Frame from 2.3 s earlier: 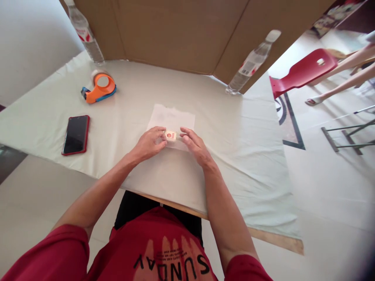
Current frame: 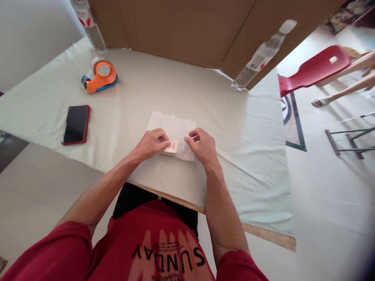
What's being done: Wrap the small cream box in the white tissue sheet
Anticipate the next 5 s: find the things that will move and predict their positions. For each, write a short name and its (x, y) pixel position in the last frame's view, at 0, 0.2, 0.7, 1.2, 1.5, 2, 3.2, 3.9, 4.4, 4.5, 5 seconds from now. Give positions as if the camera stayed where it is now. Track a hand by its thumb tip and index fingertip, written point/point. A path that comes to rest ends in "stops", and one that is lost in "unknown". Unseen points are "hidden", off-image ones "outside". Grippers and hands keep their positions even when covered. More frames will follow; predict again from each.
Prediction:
white tissue sheet: (172, 136) (171, 136) (171, 134) (169, 134) (169, 133) (169, 132) (181, 137) (178, 138) stops
left hand: (169, 142)/(167, 145) (169, 142)/(167, 144) (151, 142)/(154, 139) (149, 143)/(143, 134) (152, 141)/(144, 142) (156, 140)/(150, 139) (170, 144)/(171, 145) (170, 149)/(172, 148) stops
right hand: (186, 138)/(188, 138) (182, 138)/(178, 139) (167, 149)/(167, 145) (170, 149)/(168, 144) (167, 151)/(165, 145) (167, 150)/(167, 147) (186, 150)/(192, 138) (183, 144)/(190, 132) (180, 144)/(187, 131) (180, 144)/(187, 131) (176, 142)/(180, 130)

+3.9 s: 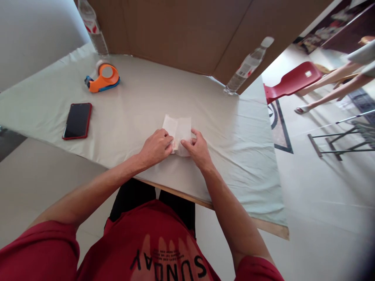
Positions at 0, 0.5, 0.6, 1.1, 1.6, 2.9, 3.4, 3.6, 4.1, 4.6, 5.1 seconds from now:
white tissue sheet: (178, 135) (177, 134) (178, 134) (176, 134) (174, 132) (173, 133) (174, 135) (174, 136) (175, 133) (174, 145) (171, 151)
left hand: (170, 144)/(171, 144) (171, 143)/(172, 142) (171, 144)/(173, 142) (170, 145)/(173, 144) (168, 146)/(176, 133) (172, 143)/(176, 139) (172, 142)/(176, 141) (172, 142)/(179, 138) (171, 142)/(172, 131) (173, 143)/(170, 140) (164, 149)/(171, 144)
right hand: (182, 140)/(189, 129) (180, 140)/(186, 128) (180, 139)/(186, 128) (176, 137)/(180, 127) (173, 148)/(174, 130) (178, 144)/(177, 125) (176, 130)/(180, 125) (174, 128)/(178, 125) (176, 126)/(175, 124) (177, 143)/(173, 142) (175, 159)/(170, 146)

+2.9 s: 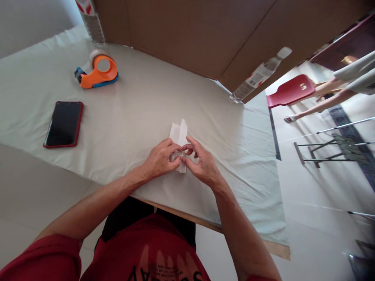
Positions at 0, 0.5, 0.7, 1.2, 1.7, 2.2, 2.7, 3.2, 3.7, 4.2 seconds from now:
small cream box with red logo: (176, 160) (176, 158) (176, 158) (176, 158) (179, 163) (177, 168) (175, 161) (171, 159) stops
white tissue sheet: (179, 145) (179, 146) (179, 147) (181, 145) (181, 161) (176, 167) (177, 155) (173, 155) stops
left hand: (176, 156)/(181, 151) (177, 156)/(181, 154) (177, 156)/(185, 151) (176, 155)/(178, 143) (178, 157)/(174, 153) (168, 165)/(176, 158) (173, 155)/(172, 155) (176, 161)/(177, 147) (176, 161)/(174, 135) (177, 160)/(175, 136)
right hand: (184, 158)/(184, 137) (181, 140)/(184, 134) (179, 138)/(181, 134) (183, 138)/(181, 136) (185, 160)/(180, 159) (180, 175)/(176, 163) (179, 160)/(177, 155) (177, 151)/(177, 152) (179, 156)/(177, 146) (178, 157)/(177, 143)

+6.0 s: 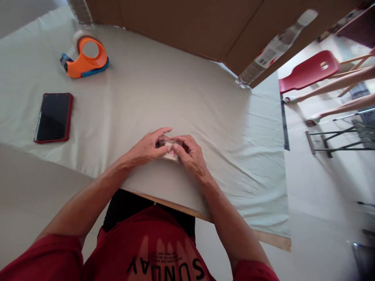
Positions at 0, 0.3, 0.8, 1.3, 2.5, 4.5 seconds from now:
left hand: (172, 148)/(173, 129) (171, 148)/(173, 131) (168, 146)/(173, 130) (164, 142)/(171, 125) (164, 139)/(167, 124) (186, 138)/(191, 128)
right hand: (173, 144)/(171, 140) (170, 149)/(168, 142) (169, 156)/(167, 144) (171, 152)/(170, 144) (174, 150)/(173, 140) (190, 144)/(188, 138)

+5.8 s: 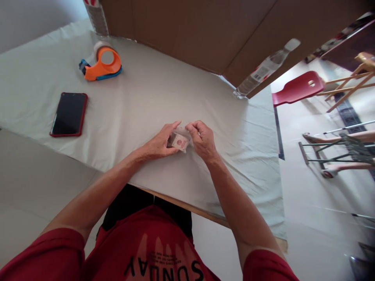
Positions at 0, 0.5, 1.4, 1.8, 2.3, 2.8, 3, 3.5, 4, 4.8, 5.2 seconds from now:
small cream box with red logo: (179, 142) (183, 151) (189, 147) (190, 143) (190, 143) (190, 143) (190, 143) (185, 143) (232, 149) stops
white tissue sheet: (180, 140) (185, 137) (188, 134) (187, 134) (186, 129) (186, 131) (186, 137) (182, 139) stops
left hand: (178, 150)/(183, 121) (180, 145)/(181, 121) (174, 132)/(173, 124) (173, 137)/(169, 136) (159, 124)/(158, 119) (169, 127)/(170, 118) (165, 122)/(168, 121) (169, 155)/(177, 133) (167, 161)/(178, 137) (167, 145)/(174, 134) (164, 158)/(174, 137)
right hand: (189, 125)/(189, 131) (197, 101)/(196, 108) (202, 127)/(199, 132) (199, 125)/(195, 131) (218, 125)/(216, 123) (195, 142)/(192, 136) (189, 175)/(182, 170) (182, 148)/(182, 133) (229, 150)/(237, 138) (181, 148)/(185, 137) (181, 158)/(182, 140)

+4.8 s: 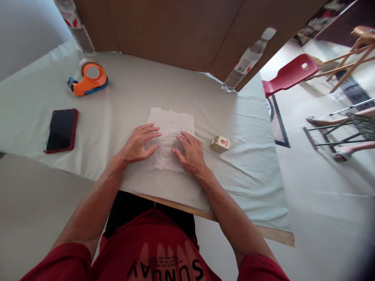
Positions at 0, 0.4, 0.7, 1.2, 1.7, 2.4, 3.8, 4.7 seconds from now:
small cream box with red logo: (220, 144) (220, 144) (220, 144) (218, 143) (170, 142) (174, 137) (165, 142) (167, 142)
white tissue sheet: (169, 139) (169, 139) (169, 139) (169, 139) (169, 139) (169, 139) (167, 130) (169, 130)
left hand: (157, 147)/(162, 136) (157, 160)/(164, 139) (155, 155)/(164, 138) (158, 157)/(164, 142) (155, 158)/(163, 135) (155, 155)/(163, 134) (157, 152)/(161, 132) (157, 136)/(156, 138)
right hand: (172, 149)/(175, 137) (173, 159)/(173, 141) (188, 151)/(188, 136) (217, 147)/(219, 136) (172, 148)/(169, 134) (174, 145)/(176, 129) (171, 144)/(171, 147) (176, 141)/(180, 142)

